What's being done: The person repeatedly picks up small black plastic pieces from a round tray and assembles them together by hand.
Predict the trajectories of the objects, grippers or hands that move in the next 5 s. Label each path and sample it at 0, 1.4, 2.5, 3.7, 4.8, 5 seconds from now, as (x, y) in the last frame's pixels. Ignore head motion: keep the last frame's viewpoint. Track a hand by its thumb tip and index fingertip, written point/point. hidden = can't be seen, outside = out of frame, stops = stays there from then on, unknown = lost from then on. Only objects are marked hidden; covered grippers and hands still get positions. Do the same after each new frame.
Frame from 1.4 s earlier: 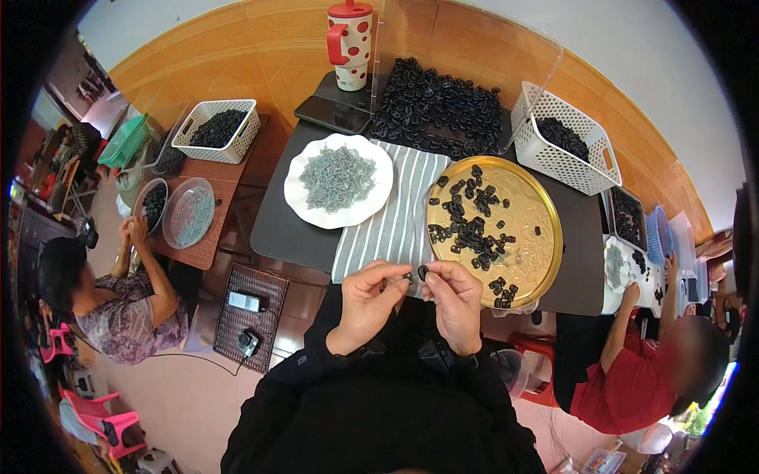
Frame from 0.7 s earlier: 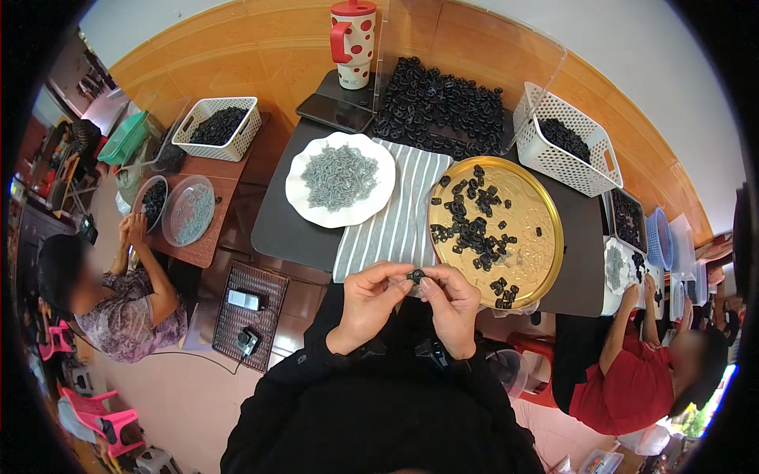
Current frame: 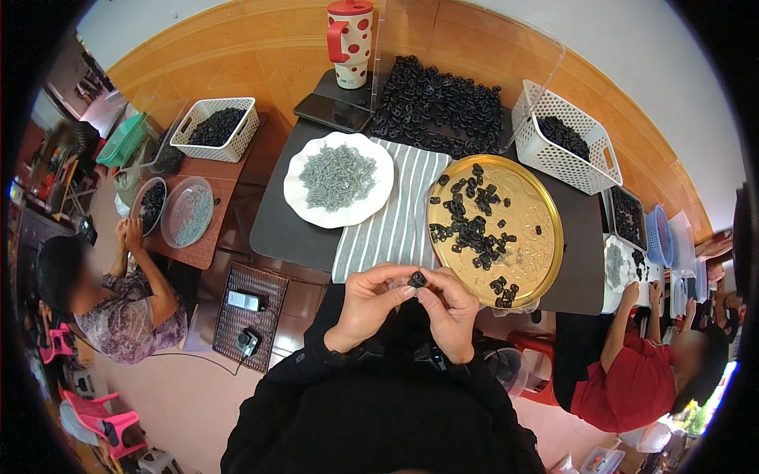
black oval plastic shell: hidden hidden hidden (451, 306) (397, 250) (397, 250)
left hand: (412, 292)/(416, 270) (415, 301)/(418, 279) (420, 298)/(428, 276) (443, 304)/(453, 292) (459, 275)/(467, 270) (461, 279)/(468, 277)
right hand: (421, 290)/(423, 270) (422, 299)/(424, 278) (576, 180)/(571, 176) (460, 311)/(471, 302) (504, 241)/(508, 233) (512, 267)/(513, 263)

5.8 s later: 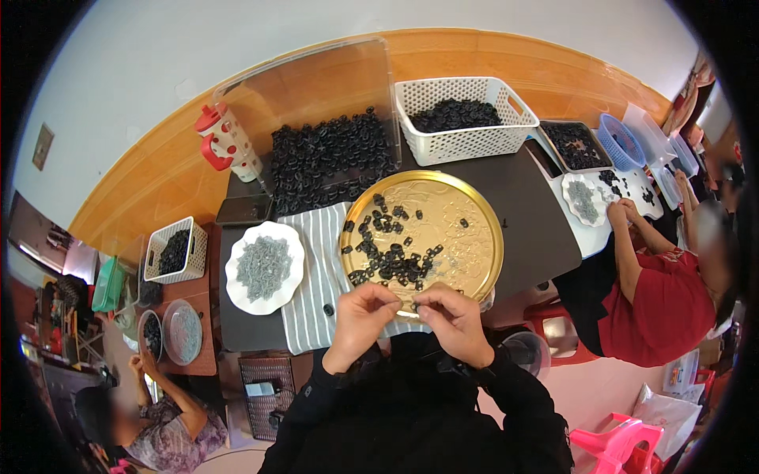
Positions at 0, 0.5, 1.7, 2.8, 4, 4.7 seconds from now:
black oval plastic shell: (328, 310) (328, 310) (328, 310) (333, 311) (358, 316) (357, 316)
small black plastic insert: hidden (390, 307) (398, 305) (375, 327) (367, 320) (366, 318)
left hand: (398, 307)/(393, 302) (388, 317)/(382, 307) (393, 322)/(393, 305) (338, 312)/(336, 304) (360, 324)/(359, 308) (364, 326)/(358, 309)
right hand: (423, 310)/(416, 301) (401, 310)/(393, 302) (400, 313)/(399, 298) (382, 325)/(378, 318) (372, 318)/(371, 312) (376, 318)/(375, 312)

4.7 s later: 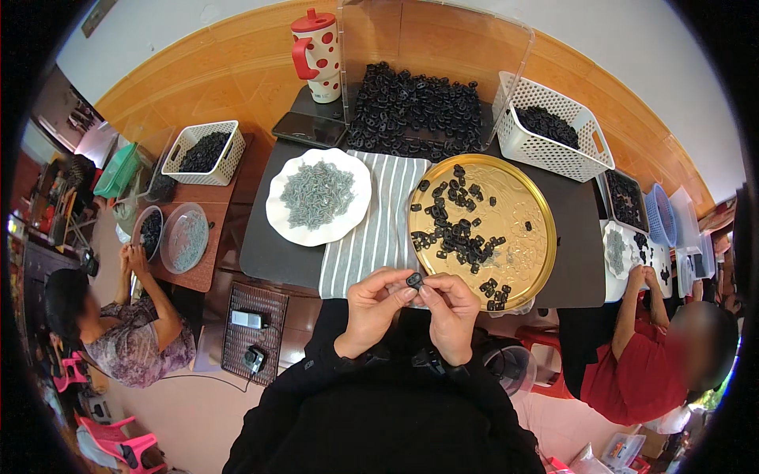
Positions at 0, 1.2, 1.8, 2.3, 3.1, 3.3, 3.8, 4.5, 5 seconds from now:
black oval plastic shell: (414, 280) (416, 293) (417, 298) (420, 296) (414, 301) (417, 299) hidden hidden hidden
small black plastic insert: (416, 284) (417, 294) (417, 299) (422, 297) (417, 302) (420, 301) hidden hidden hidden
left hand: (411, 292)/(413, 272) (410, 302)/(419, 284) (410, 304)/(419, 289) (415, 304)/(425, 285) (411, 307)/(419, 294) (414, 308)/(421, 291) (396, 299)/(401, 275) (396, 300)/(401, 285) (437, 287)/(448, 267)
right hand: (426, 288)/(428, 281) (422, 301)/(421, 287) (422, 304)/(424, 294) (428, 305)/(426, 289) (423, 308)/(421, 296) (426, 307)/(424, 294) (559, 169)/(555, 158) (468, 231)/(473, 221) (465, 278)/(460, 259)

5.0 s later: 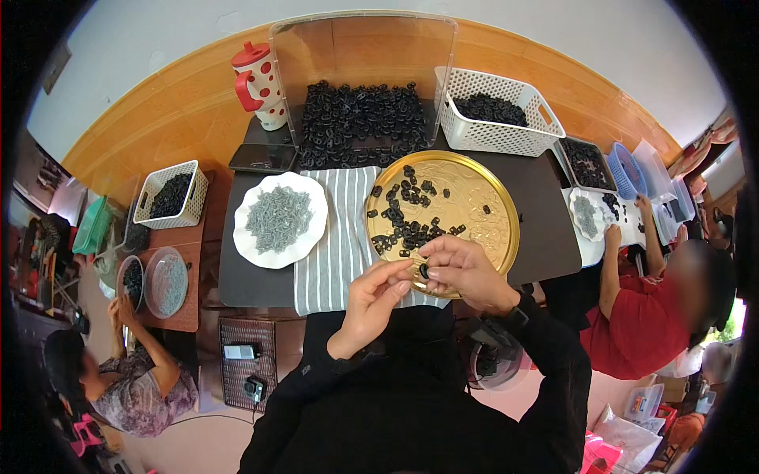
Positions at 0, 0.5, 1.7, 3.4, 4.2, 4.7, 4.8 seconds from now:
black oval plastic shell: (425, 271) (415, 281) (376, 276) hidden hidden hidden hidden
left hand: (405, 285)/(412, 264) (410, 290)/(416, 273) (372, 279)/(376, 266) (400, 260)/(398, 259) (404, 284)/(411, 274) stops
right hand: (431, 272)/(422, 254) (420, 286)/(415, 265) (495, 236)/(492, 229) (473, 276)/(473, 274) (425, 278)/(423, 279) (418, 279)/(415, 280) (417, 279)/(415, 282)

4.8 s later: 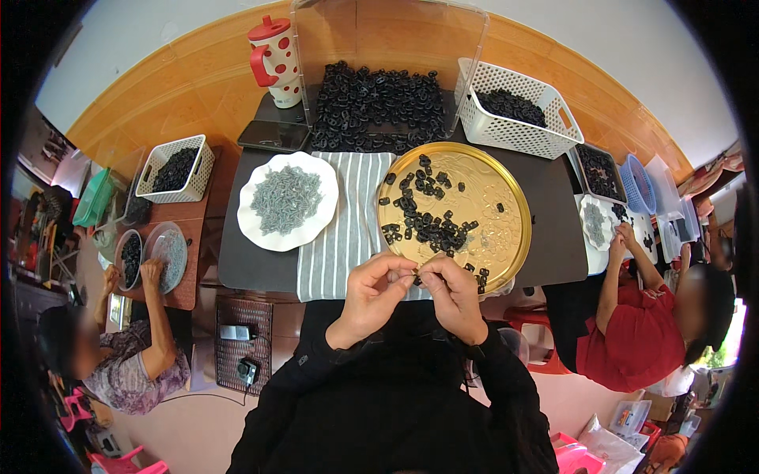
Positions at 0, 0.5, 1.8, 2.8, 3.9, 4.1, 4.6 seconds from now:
black oval plastic shell: hidden (374, 256) (375, 267) (387, 279) (393, 279) stops
small black plastic insert: (417, 280) (417, 279) (404, 286) (397, 287) stops
left hand: (412, 280)/(417, 266) (410, 279)/(414, 267) (378, 274)/(380, 269) (379, 276)/(387, 269) (398, 291)/(396, 269) stops
right hand: (426, 272)/(424, 275) (427, 280)/(428, 277) (412, 286)/(412, 287) (406, 286)/(407, 289) stops

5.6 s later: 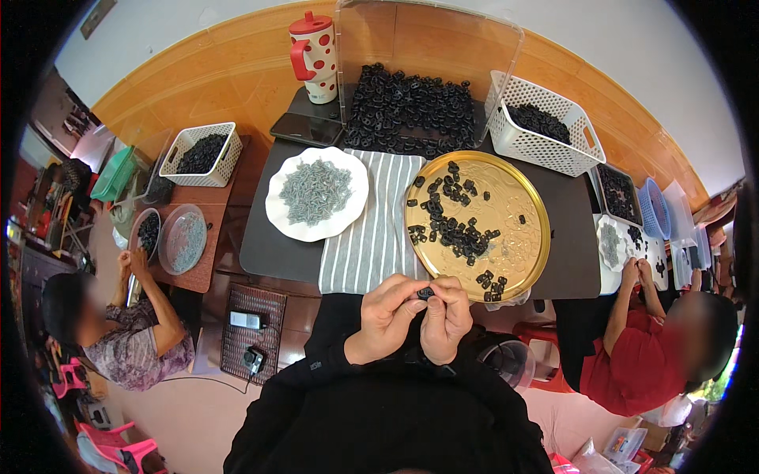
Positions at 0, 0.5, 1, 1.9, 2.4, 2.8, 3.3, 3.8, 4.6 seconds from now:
black oval plastic shell: hidden hidden hidden hidden (435, 285) (437, 287) (394, 257) stops
left hand: (421, 300)/(426, 281) (423, 301)/(429, 282) (407, 297)/(412, 269) (404, 289)/(409, 272) (426, 289)/(440, 271) (428, 290)/(440, 279) (385, 263)/(390, 255) (407, 259)/(409, 251) (473, 280)/(478, 271)
right hand: (429, 295)/(431, 288) (434, 297)/(437, 293) (565, 157)/(556, 156) (446, 225)/(448, 228) (443, 281)/(436, 291) (441, 287)/(437, 295) (509, 265)/(510, 260) (490, 268)/(490, 262) (485, 274)/(484, 269)

